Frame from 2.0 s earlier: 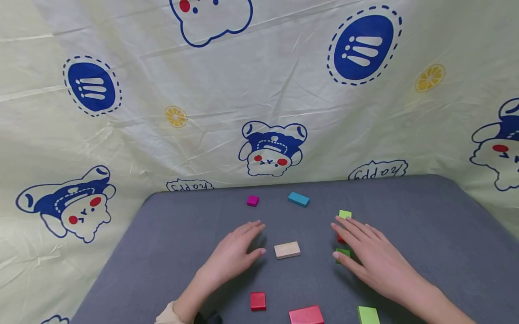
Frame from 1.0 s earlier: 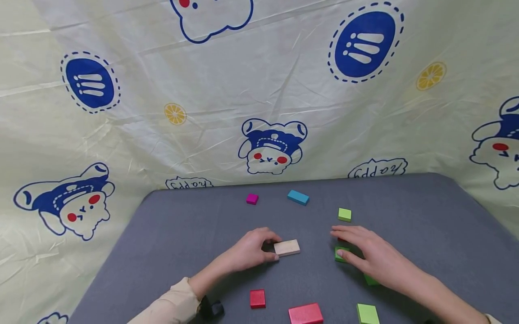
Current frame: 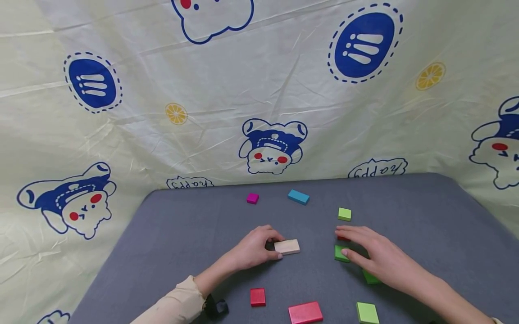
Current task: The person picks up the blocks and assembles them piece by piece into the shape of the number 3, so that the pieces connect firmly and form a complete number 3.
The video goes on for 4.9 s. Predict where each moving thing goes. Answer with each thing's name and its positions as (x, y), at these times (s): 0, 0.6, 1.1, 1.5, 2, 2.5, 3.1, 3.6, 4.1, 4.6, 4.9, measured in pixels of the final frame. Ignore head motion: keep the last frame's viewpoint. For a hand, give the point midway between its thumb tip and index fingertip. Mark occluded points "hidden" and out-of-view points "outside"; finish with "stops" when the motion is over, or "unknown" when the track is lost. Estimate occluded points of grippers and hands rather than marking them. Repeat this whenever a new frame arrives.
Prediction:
natural wood rectangular block: (287, 247) (280, 245) (274, 244) stops
green square block: (341, 253) (341, 253) (341, 253) (341, 253) (341, 254) (335, 255) (321, 252) (309, 244) (296, 243) (292, 244) (292, 244)
left hand: (292, 247) (285, 243) (280, 243) stops
right hand: (345, 242) (345, 242) (347, 245) (348, 250) (347, 255) (340, 255) (328, 251) (317, 241) (305, 241) (300, 244) (299, 243)

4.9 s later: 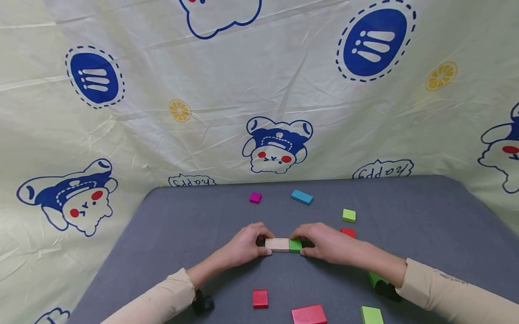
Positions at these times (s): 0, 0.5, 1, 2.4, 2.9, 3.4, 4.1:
red square block: (349, 232) (349, 232) hidden (343, 234) (331, 234) (321, 233) (307, 233)
right hand: (303, 244) (306, 242) (330, 234) (346, 233) (337, 233) (325, 231) (312, 233)

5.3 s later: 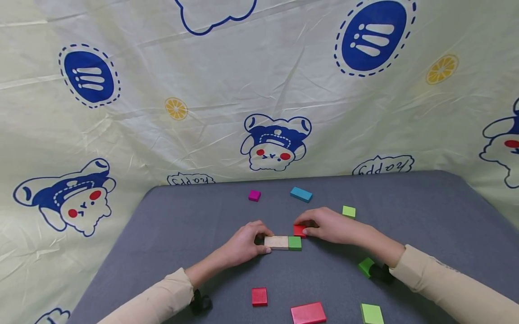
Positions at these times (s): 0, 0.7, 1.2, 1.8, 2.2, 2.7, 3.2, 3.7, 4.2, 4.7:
right hand: (307, 227) (303, 228) (302, 228) (309, 226) (325, 232) (342, 246) (358, 258) (366, 263) stops

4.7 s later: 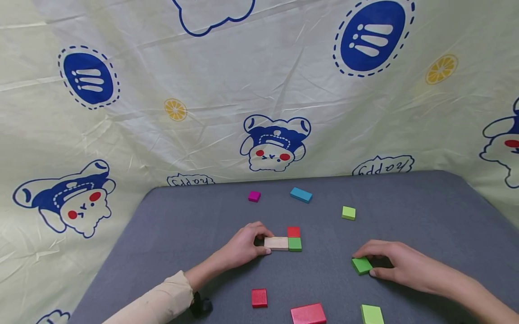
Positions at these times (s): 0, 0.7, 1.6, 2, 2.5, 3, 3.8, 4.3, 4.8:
green square block: (362, 265) (340, 263) (310, 263) (302, 263) (298, 263) (297, 262) (296, 258) stops
right hand: (367, 263) (348, 262) (318, 262) (310, 262) (307, 263) (307, 261) (306, 257) stops

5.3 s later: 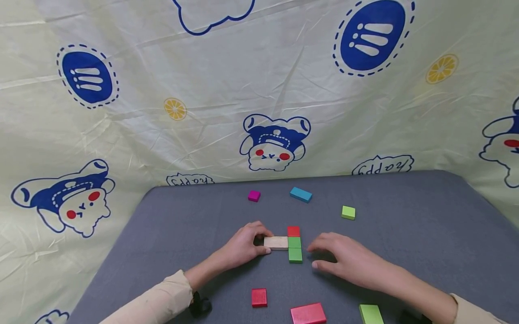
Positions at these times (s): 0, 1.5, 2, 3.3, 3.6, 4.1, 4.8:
lime green square block: (371, 314) (371, 314) (359, 305) (312, 278) (304, 276) (298, 275) (297, 277)
right hand: (317, 257) (377, 317) (365, 307) (320, 279) (312, 276) (306, 275) (306, 275)

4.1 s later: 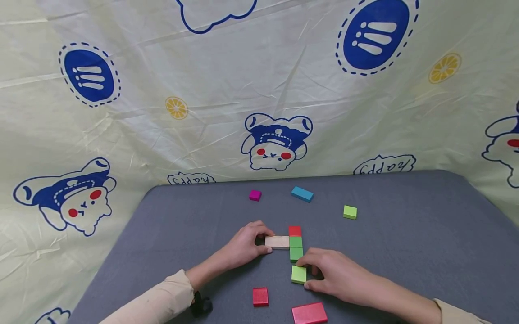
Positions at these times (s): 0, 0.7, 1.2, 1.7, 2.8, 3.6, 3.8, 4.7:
left hand: (283, 241) (283, 241) (283, 241) (283, 241) (283, 242) (283, 241) (283, 240) (297, 275)
right hand: (308, 275) (308, 275) (307, 271) (306, 268) (303, 247) stops

